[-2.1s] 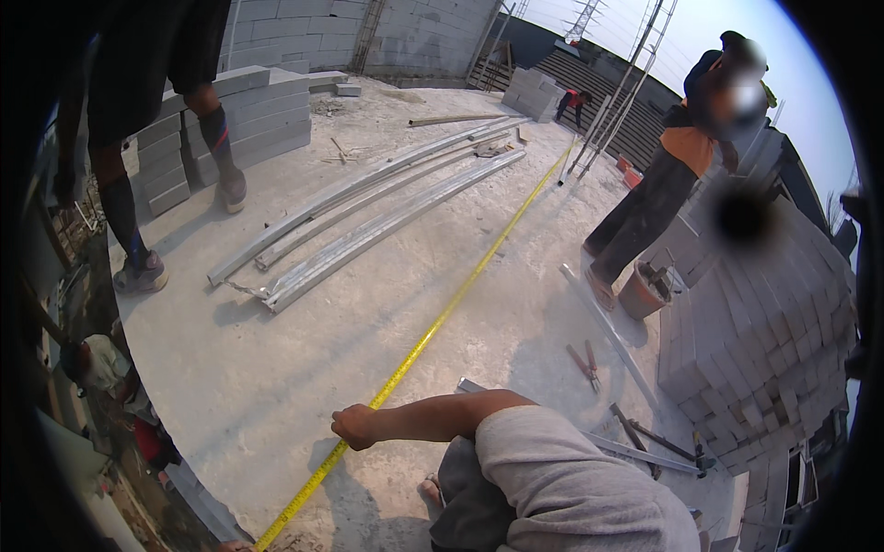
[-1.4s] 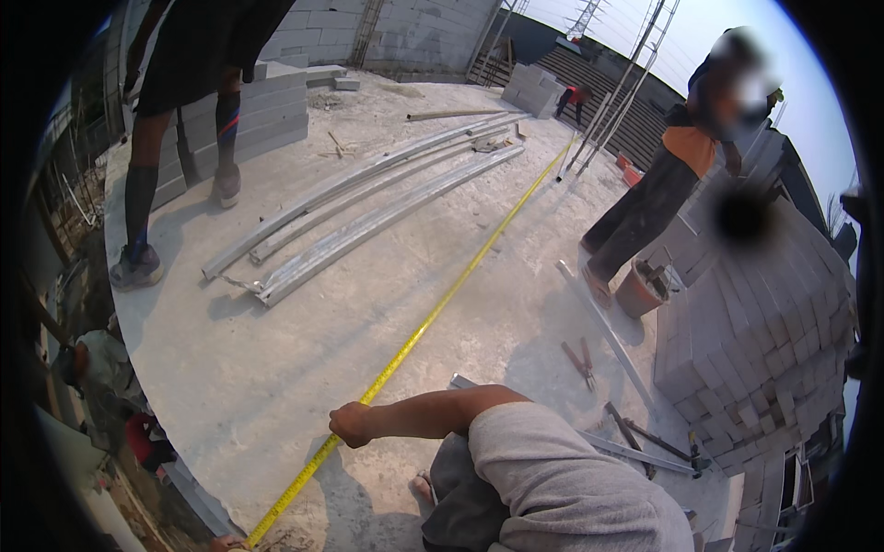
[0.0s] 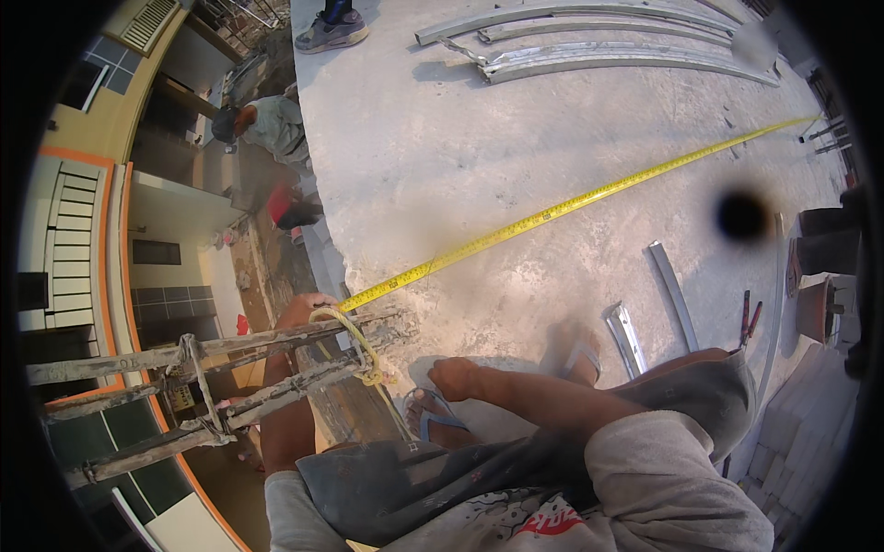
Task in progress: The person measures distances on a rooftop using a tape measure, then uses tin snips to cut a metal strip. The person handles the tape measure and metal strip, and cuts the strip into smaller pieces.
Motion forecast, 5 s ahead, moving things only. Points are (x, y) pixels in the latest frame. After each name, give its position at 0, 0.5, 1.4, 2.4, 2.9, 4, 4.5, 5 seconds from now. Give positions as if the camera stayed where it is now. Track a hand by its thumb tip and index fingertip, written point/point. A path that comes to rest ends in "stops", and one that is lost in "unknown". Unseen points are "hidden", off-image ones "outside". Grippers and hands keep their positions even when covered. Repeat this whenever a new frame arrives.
red and black tape measure with yellow blade: (338, 308) (344, 306) (336, 305) (356, 308) (362, 308) (302, 270) (294, 66) hidden
left hand: (336, 317)/(335, 309) (357, 312)/(354, 300) (344, 317)/(338, 296) (363, 313)/(358, 285) (366, 310)/(359, 280) (345, 285)/(328, 251) (423, 227)/(381, 164) unknown
right hand: (441, 385)/(438, 380) (425, 379)/(425, 374) (399, 275)/(396, 258) (396, 294)/(401, 290) (396, 294)/(399, 293) (332, 304)/(333, 255) unknown

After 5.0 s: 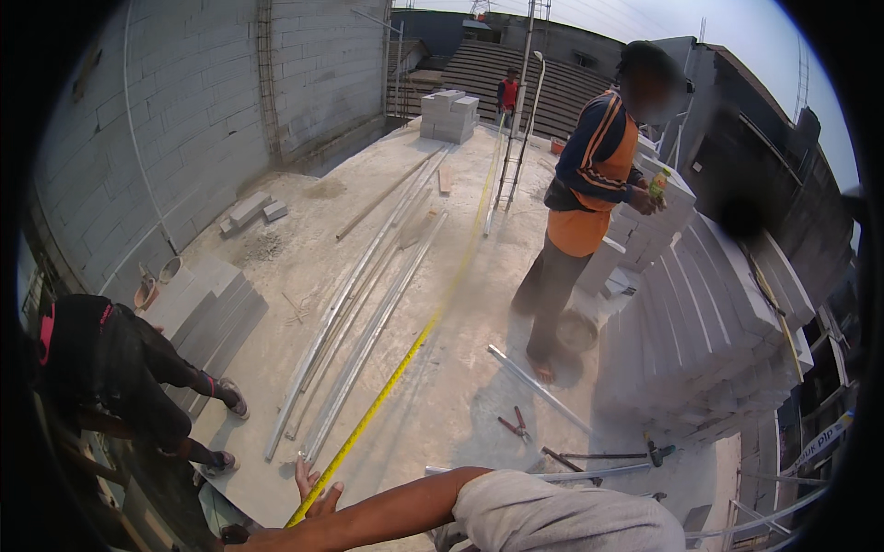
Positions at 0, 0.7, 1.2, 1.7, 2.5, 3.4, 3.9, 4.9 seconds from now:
red and black tape measure with yellow blade: (238, 535) (247, 374) (352, 265) (395, 169) (427, 106) (466, 89) (471, 89) (526, 57)
left hand: (341, 481)/(307, 455) (306, 334)/(316, 324) (364, 268)/(372, 263) (414, 177)/(418, 178) (444, 111)/(445, 111) (476, 94)/(475, 90) (479, 93)/(480, 91) (508, 96)/(509, 96)
right hand: outside (269, 383)/(242, 334) (360, 263)/(356, 221) (406, 170)/(406, 137) (435, 112)/(433, 92) (470, 94)/(469, 80) (474, 91)/(474, 79) (511, 57)/(513, 52)

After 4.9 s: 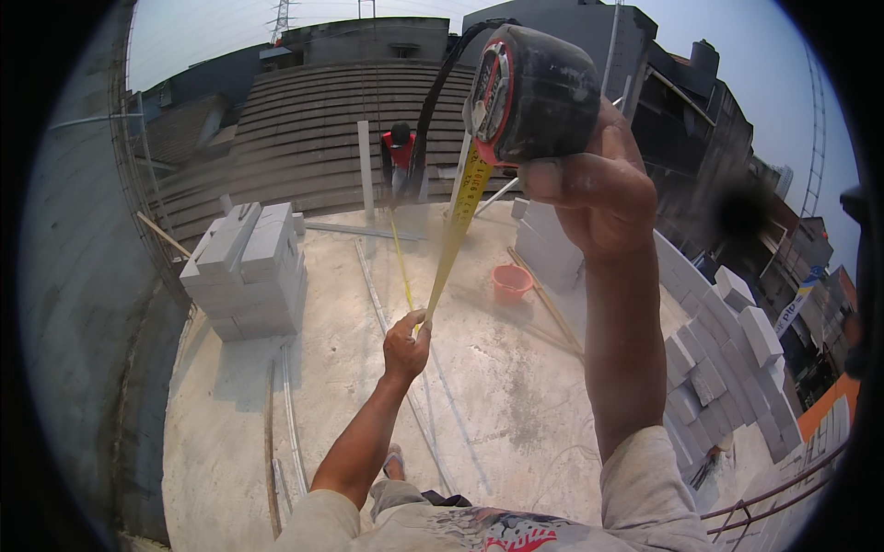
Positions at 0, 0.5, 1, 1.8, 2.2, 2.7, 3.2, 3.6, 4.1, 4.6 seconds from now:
red and black tape measure with yellow blade: (536, 97) (545, 22) (571, 60) (646, 264) (668, 332) (712, 399) (720, 482) outside hidden hidden
left hand: (428, 323)/(427, 314) (430, 123)/(430, 119) (495, 105)/(495, 103) (602, 282)/(605, 295) (661, 311)/(659, 343) (708, 384)/(693, 385) (724, 470)/(713, 476) outside unknown

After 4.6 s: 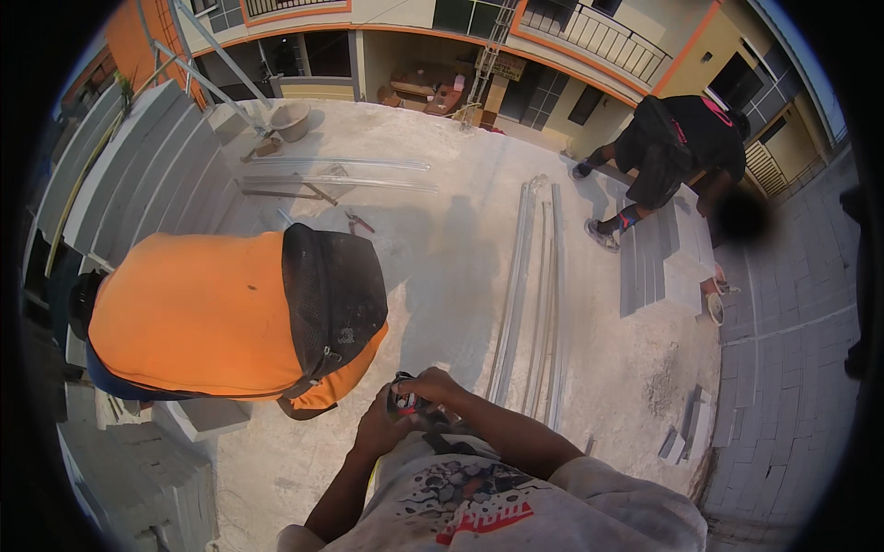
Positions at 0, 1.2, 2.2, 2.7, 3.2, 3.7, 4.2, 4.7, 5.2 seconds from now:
red and black tape measure with yellow blade: (403, 400) (453, 154) (444, 174) (442, 126) (451, 108) (442, 98) (449, 117) (444, 118) (441, 119)
shiny silver metal channel strip: (338, 164) (338, 164) (338, 164) (338, 164) (338, 164) (338, 164) (413, 200) (370, 205) (358, 216)
left hand: (415, 419)/(389, 385) (435, 154)/(450, 155) (439, 183)/(438, 181) (440, 134)/(442, 136) (449, 110)/(448, 111) (439, 103)/(439, 104) (448, 120)/(449, 121) (443, 121)/(444, 121) (440, 121)/(439, 119)
right hand: (396, 387)/(413, 395) (444, 147)/(457, 162) (371, 129)/(372, 126) (363, 107)/(357, 108) (386, 145)/(379, 148) (425, 146)/(422, 149) (420, 165)/(419, 168) (401, 187)/(399, 192) (388, 200)/(384, 205)

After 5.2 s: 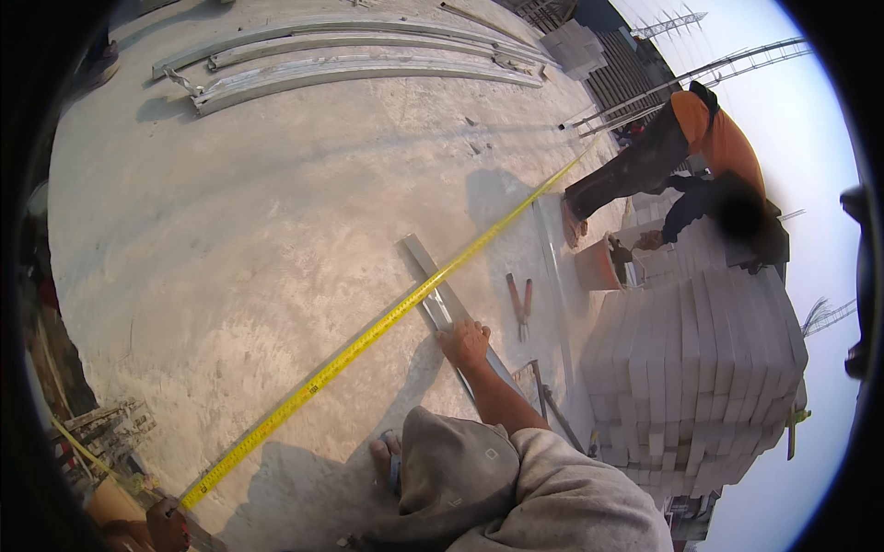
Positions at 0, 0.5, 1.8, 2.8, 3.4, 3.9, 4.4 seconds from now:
red and black tape measure with yellow blade: (174, 517) (158, 524) (160, 495) (169, 477) (177, 489) (179, 490) (184, 486)
shiny silver metal channel strip: (463, 362) (458, 355) (430, 423) hidden hidden hidden hidden
left hand: (177, 513)/(180, 521) (162, 520)/(161, 523) (166, 485)/(160, 479) (167, 479)/(163, 469) (182, 489)/(169, 482) (182, 489)/(168, 485) (181, 487)/(172, 477)
right hand: (439, 337)/(454, 327) (444, 327)/(473, 317) (398, 351)/(383, 352) (195, 470)/(196, 466) (191, 467)/(191, 464) (185, 464)/(184, 458) (183, 465)/(182, 459)

